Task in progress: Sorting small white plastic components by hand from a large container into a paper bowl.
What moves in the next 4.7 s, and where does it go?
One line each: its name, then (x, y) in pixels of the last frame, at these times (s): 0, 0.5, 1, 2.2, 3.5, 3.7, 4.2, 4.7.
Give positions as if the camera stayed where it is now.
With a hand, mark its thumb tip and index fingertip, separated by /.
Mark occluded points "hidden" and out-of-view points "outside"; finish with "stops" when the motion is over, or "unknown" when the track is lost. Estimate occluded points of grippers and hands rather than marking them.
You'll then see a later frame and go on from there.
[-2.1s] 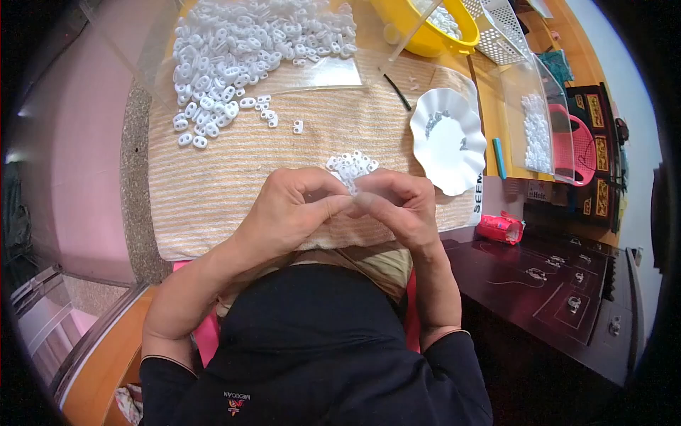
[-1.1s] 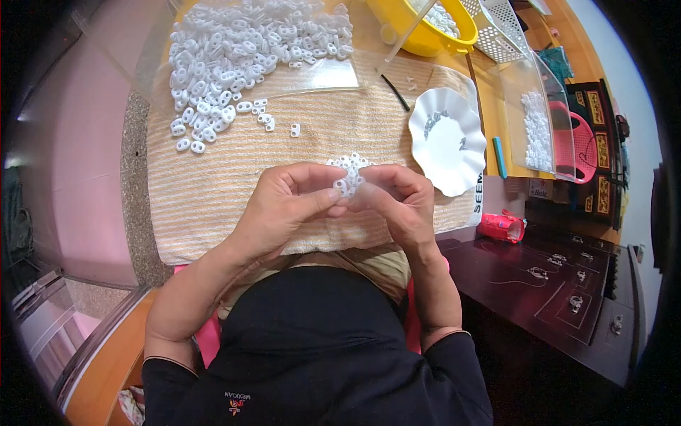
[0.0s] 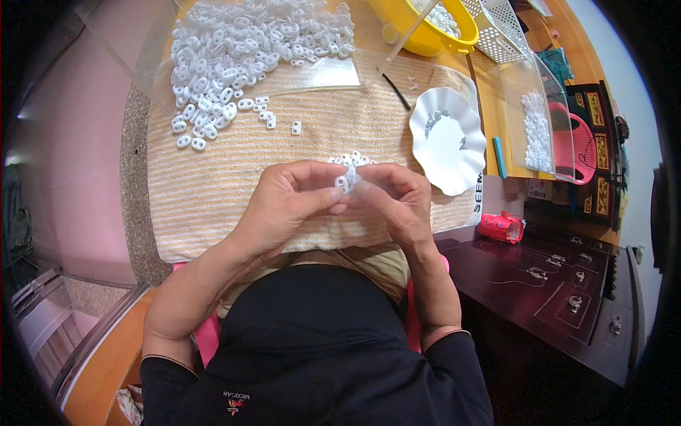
white oval plastic cord-lock shell: (352, 181) (352, 180) hidden hidden (342, 192) (347, 181) (350, 177) (355, 178)
left hand: (340, 190)/(348, 174) (339, 186)/(344, 176) (348, 199)/(344, 196) (349, 199)/(349, 191) (323, 176)/(316, 163) (323, 175)/(317, 161) (326, 179)/(326, 165) (332, 182)/(334, 174)
right hand: (362, 186)/(356, 174) (366, 183)/(359, 171) (361, 197)/(354, 188) (370, 186)/(370, 182) (349, 194)/(351, 184) (360, 185)/(356, 172) (360, 184)/(357, 161) (356, 189)/(355, 163)

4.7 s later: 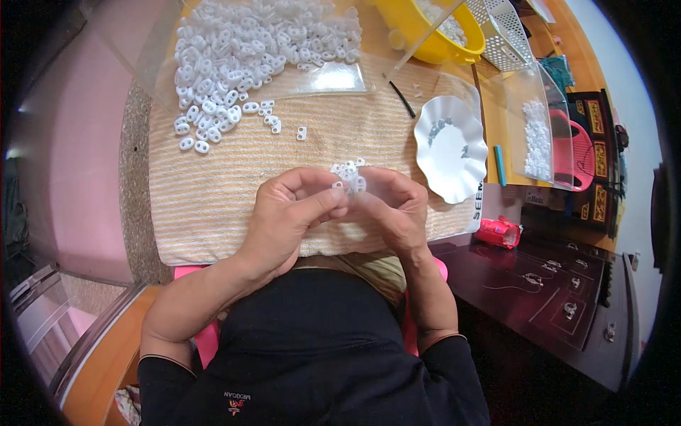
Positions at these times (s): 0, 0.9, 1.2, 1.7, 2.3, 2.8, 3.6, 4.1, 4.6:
white oval plastic cord-lock shell: (358, 185) (356, 188) (357, 188) (356, 188) (355, 190) (354, 192) (353, 195) (355, 195) (358, 200)
small white two-hole plastic insert: (338, 186) (339, 189) (341, 190) (340, 190) (341, 190) (341, 191) (343, 193) (348, 194) (351, 200)
left hand: (336, 190)/(338, 182) (337, 194)/(339, 184) (338, 194)/(340, 185) (336, 195)/(339, 186) (337, 194)/(340, 186) (339, 197)/(342, 189) (342, 196)/(344, 190) (342, 193)/(348, 188) (342, 198)/(350, 192)
right hand: (359, 197)/(358, 171) (359, 199)/(354, 175) (360, 199)/(355, 175) (360, 200)/(355, 176) (356, 202)/(353, 176) (356, 205)/(352, 183) (353, 207)/(349, 187) (357, 207)/(353, 186) (360, 211)/(355, 191)

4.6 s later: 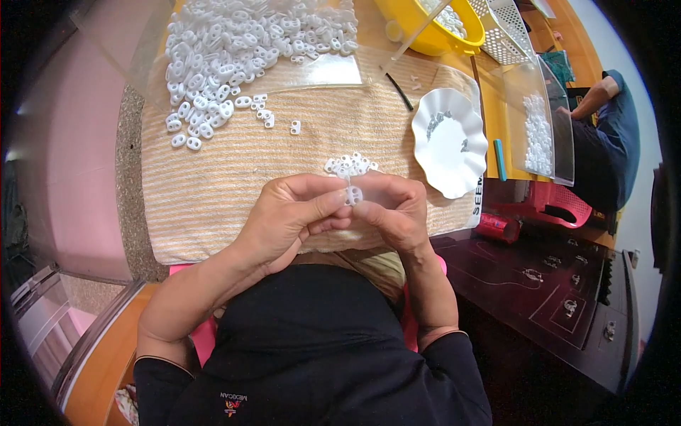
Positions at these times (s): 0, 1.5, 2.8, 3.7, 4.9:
white oval plastic cord-lock shell: (354, 196) (355, 209) (356, 201) (355, 202) (528, 31)
left hand: (337, 194)/(346, 188) (345, 204)/(342, 204) (341, 190)/(347, 191) (342, 198)/(345, 198) (327, 174)/(329, 170)
right hand: (356, 207)/(351, 186) (354, 220)/(352, 194) (346, 219)/(354, 187) (347, 218)/(354, 192) (517, 43)/(528, 38)

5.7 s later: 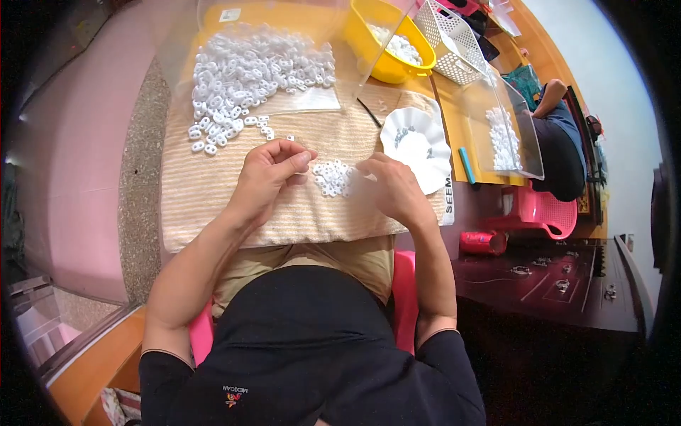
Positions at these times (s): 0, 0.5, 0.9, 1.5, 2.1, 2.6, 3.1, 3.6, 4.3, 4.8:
tiny metal spring: hidden hidden hidden hidden hidden hidden hidden (413, 146) (343, 189) (342, 189)
left hand: (307, 156)/(307, 153) (308, 156)/(307, 153) (317, 166)/(317, 163) (330, 181)/(332, 181) (326, 181)/(327, 180) (330, 189)/(333, 185) (331, 191)/(334, 186) (329, 188)/(333, 183) (332, 190)/(335, 185) (334, 194)/(336, 187)
right hand: (372, 181)/(363, 171) (367, 182)/(364, 180) (365, 182)/(365, 181) (338, 185)/(337, 181) (356, 183)/(355, 173) (423, 131)/(420, 121) (423, 132)/(419, 126) (416, 151)/(415, 145) (346, 193)/(344, 189) (347, 194)/(344, 190)

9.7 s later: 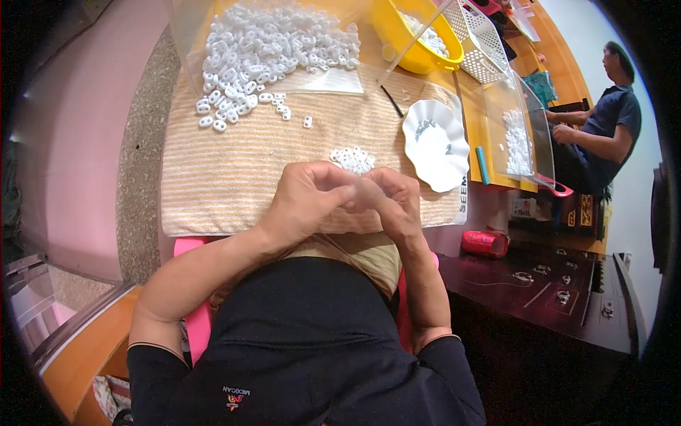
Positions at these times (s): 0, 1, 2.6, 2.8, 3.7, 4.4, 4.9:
small white two-hole plastic insert: hidden (352, 176) (332, 149) (333, 148) (331, 150) stops
white oval plastic cord-lock shell: hidden hidden (301, 84) (301, 84) hidden (352, 117) (351, 142)
left hand: (353, 191)/(356, 183) (349, 179)/(351, 170) (331, 153)/(331, 144) stops
right hand: (362, 181)/(356, 187) (382, 159)/(374, 152) (308, 70)/(306, 66) (310, 75)/(308, 71) (341, 114)/(337, 104) (354, 127)/(348, 110) (353, 151)/(347, 133)

